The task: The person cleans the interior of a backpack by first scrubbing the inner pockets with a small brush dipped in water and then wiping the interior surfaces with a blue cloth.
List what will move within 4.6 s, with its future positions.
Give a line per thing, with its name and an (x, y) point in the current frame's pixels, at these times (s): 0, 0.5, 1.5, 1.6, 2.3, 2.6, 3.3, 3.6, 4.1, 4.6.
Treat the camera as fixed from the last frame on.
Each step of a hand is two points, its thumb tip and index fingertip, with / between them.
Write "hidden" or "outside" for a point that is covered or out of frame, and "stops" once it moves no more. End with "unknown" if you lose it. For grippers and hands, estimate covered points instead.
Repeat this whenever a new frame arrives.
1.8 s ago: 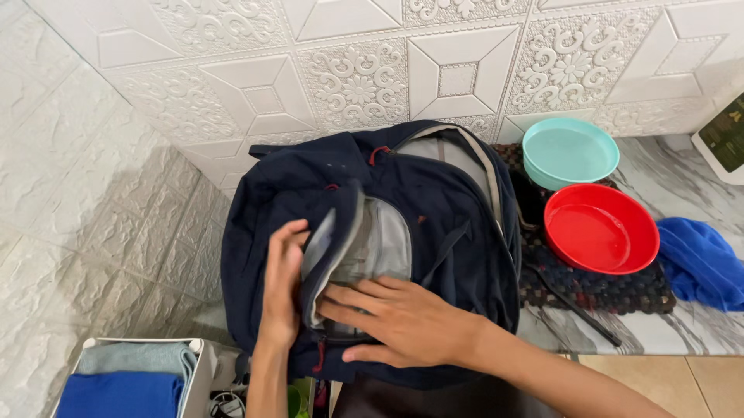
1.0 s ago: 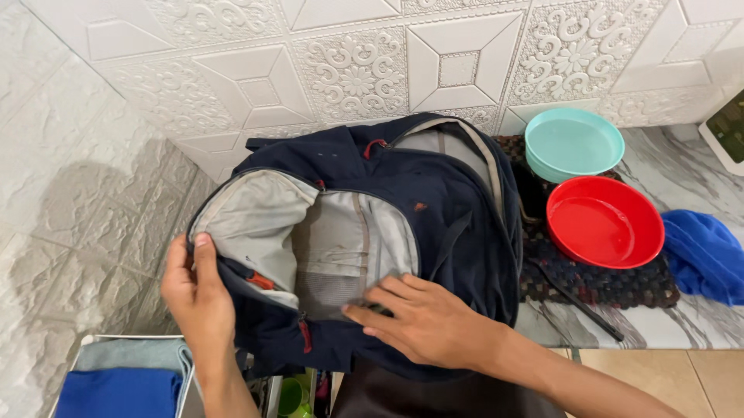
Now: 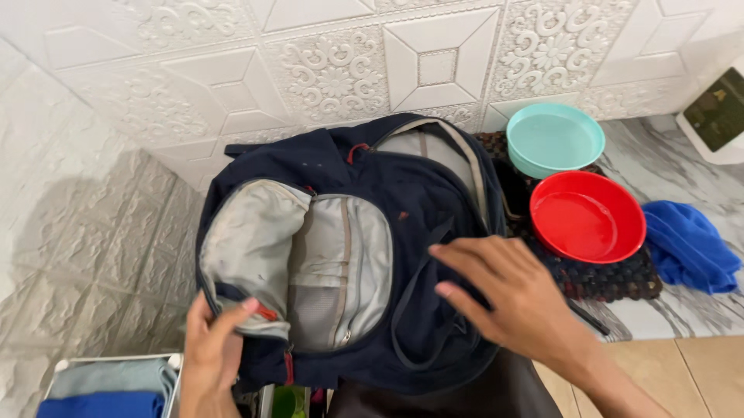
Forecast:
small wooden scrub brush: hidden hidden hidden hidden hidden hidden hidden (472, 114) (575, 77) (580, 91)
left hand: (254, 309)/(241, 287) (191, 287)/(193, 267) (216, 285)/(214, 270) (216, 287)/(211, 271) (209, 294)/(221, 272) (213, 298)/(210, 280) (213, 298)/(208, 280) (221, 291)/(233, 271) (227, 285)/(234, 268) (226, 285)/(236, 270)
right hand: (441, 296)/(434, 257) (552, 280)/(552, 265) (440, 189)/(438, 153) (490, 139)/(474, 133) (463, 145)/(424, 130) (452, 140)/(418, 143) (448, 145)/(434, 136) (479, 140)/(460, 117) (558, 102)/(553, 76) (565, 107)/(577, 79)

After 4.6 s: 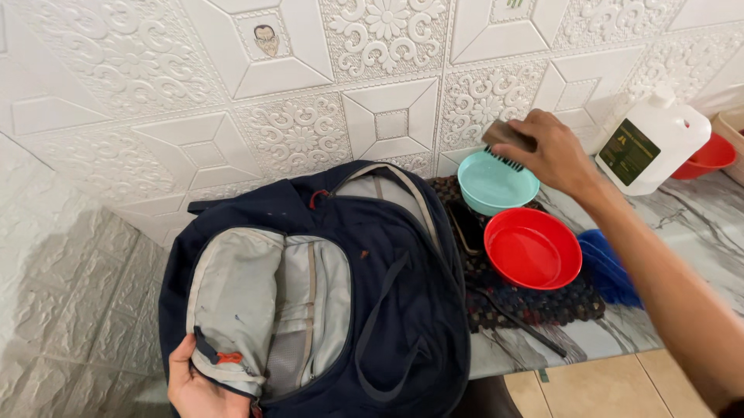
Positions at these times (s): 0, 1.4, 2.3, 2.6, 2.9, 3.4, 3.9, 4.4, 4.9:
navy blue backpack: (320, 293) (336, 306) (334, 302) (338, 297) stops
small wooden scrub brush: (509, 143) (498, 192) (257, 283) (253, 278) (262, 291) (268, 345) (273, 248) (238, 310) (233, 364)
left hand: (192, 343)/(202, 327) (214, 335)/(233, 309) (212, 342)/(233, 314) (220, 345)/(237, 331) (221, 347)/(243, 318) (224, 349)/(243, 325) (223, 347)/(239, 346) (224, 348)/(234, 338) (219, 355)/(232, 347)
right hand: (498, 156)/(506, 133) (501, 221)/(502, 177) (248, 318)/(249, 285) (241, 310)/(250, 285) (251, 325)/(262, 298) (279, 362)/(261, 344) (272, 278)/(278, 247) (239, 337)/(251, 320) (232, 370)/(234, 342)

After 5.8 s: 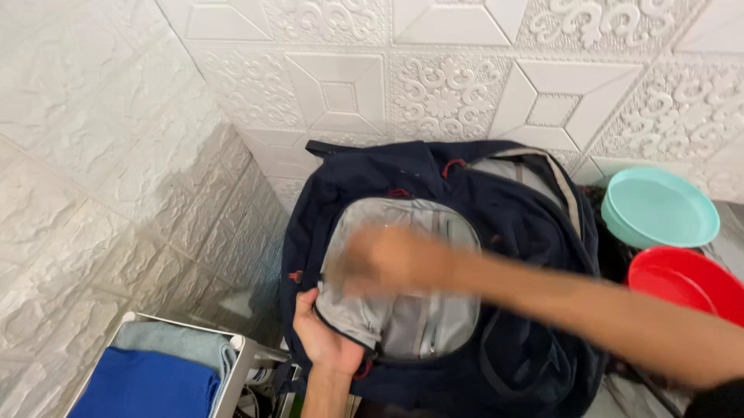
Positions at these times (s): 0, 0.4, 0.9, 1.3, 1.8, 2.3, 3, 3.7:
small wooden scrub brush: (346, 272) (365, 324) (385, 221) (342, 314) (364, 194) (365, 200) (335, 246) (348, 197)
left hand: (321, 294)/(335, 275) (318, 294)/(330, 288) (319, 289)/(338, 264) (316, 295)/(334, 295) (321, 290)/(343, 265) (320, 291)/(336, 273) (319, 293)/(329, 277) (319, 293)/(329, 286)
right hand: (344, 300)/(342, 285) (371, 357)/(361, 317) (384, 249)/(387, 223) (345, 339)/(347, 309) (357, 217)/(377, 199) (363, 225)/(375, 199) (338, 275)/(342, 251) (350, 221)/(357, 193)

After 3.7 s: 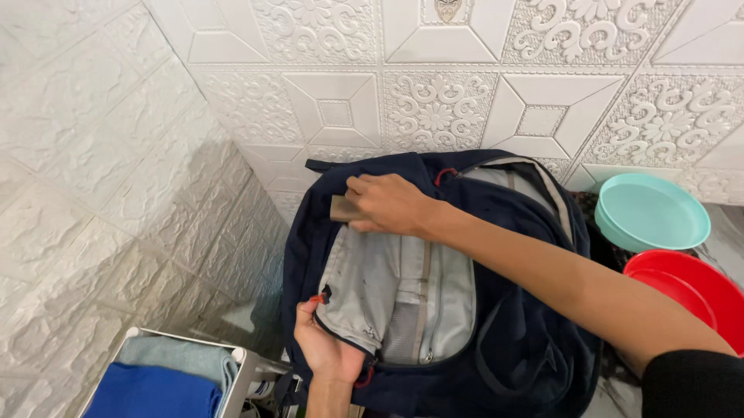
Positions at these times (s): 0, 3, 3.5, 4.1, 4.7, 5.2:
navy blue backpack: (442, 284) (411, 267) (440, 285) stops
small wooden scrub brush: (348, 210) outside stops
blue microfiber cloth: hidden outside (422, 212) (353, 237) (356, 240) (415, 309)
left hand: (320, 305)/(329, 297) (307, 308)/(321, 279) (322, 309)/(333, 292) (319, 303)/(336, 280) (323, 305)/(342, 278) (323, 301)/(338, 290)
right hand: (350, 234)/(357, 206) outside (423, 240)/(414, 209) (378, 263)/(354, 243) (383, 252)/(354, 250) (400, 286)/(381, 285)

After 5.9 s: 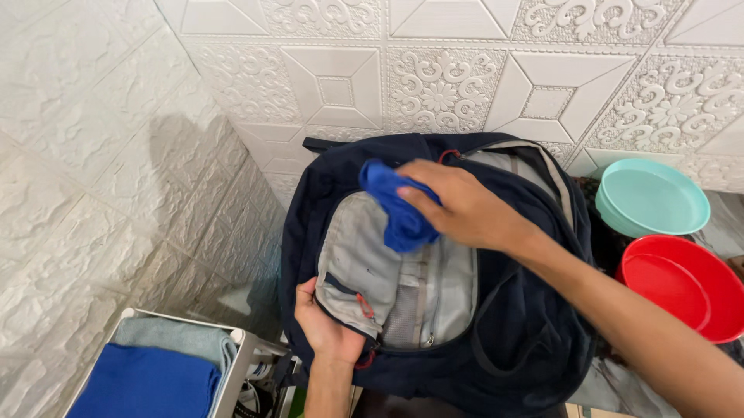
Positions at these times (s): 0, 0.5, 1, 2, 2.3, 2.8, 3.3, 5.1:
blue microfiber cloth: (399, 207) (342, 207) (425, 213) hidden hidden outside stops
left hand: (321, 287)/(334, 287) (323, 286)/(339, 265) (318, 286)/(333, 272) (332, 278)/(315, 224) (386, 248)/(316, 202) (358, 237)/(356, 218) (293, 220)/(304, 181) (278, 211)/(297, 194)
right hand: (395, 216)/(390, 214) (357, 224)/(337, 219) (437, 196)/(421, 182) unknown

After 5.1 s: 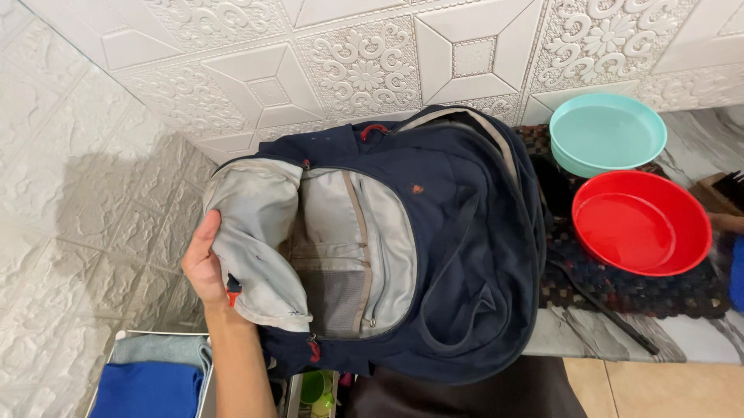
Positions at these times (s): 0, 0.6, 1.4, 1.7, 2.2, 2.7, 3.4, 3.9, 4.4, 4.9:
small wooden scrub brush: (723, 194) outside (608, 133) (608, 133) (607, 133) (617, 86) (644, 96) (630, 213) (627, 192) (328, 260)
left hand: (216, 220)/(238, 199) (231, 212)/(242, 213) (264, 276)/(247, 240) (265, 274)/(248, 244) (264, 273)/(250, 241) (262, 272)/(245, 248) (263, 308)/(264, 274) (232, 273)/(245, 254) (234, 272)/(248, 253) (240, 272)/(255, 254)

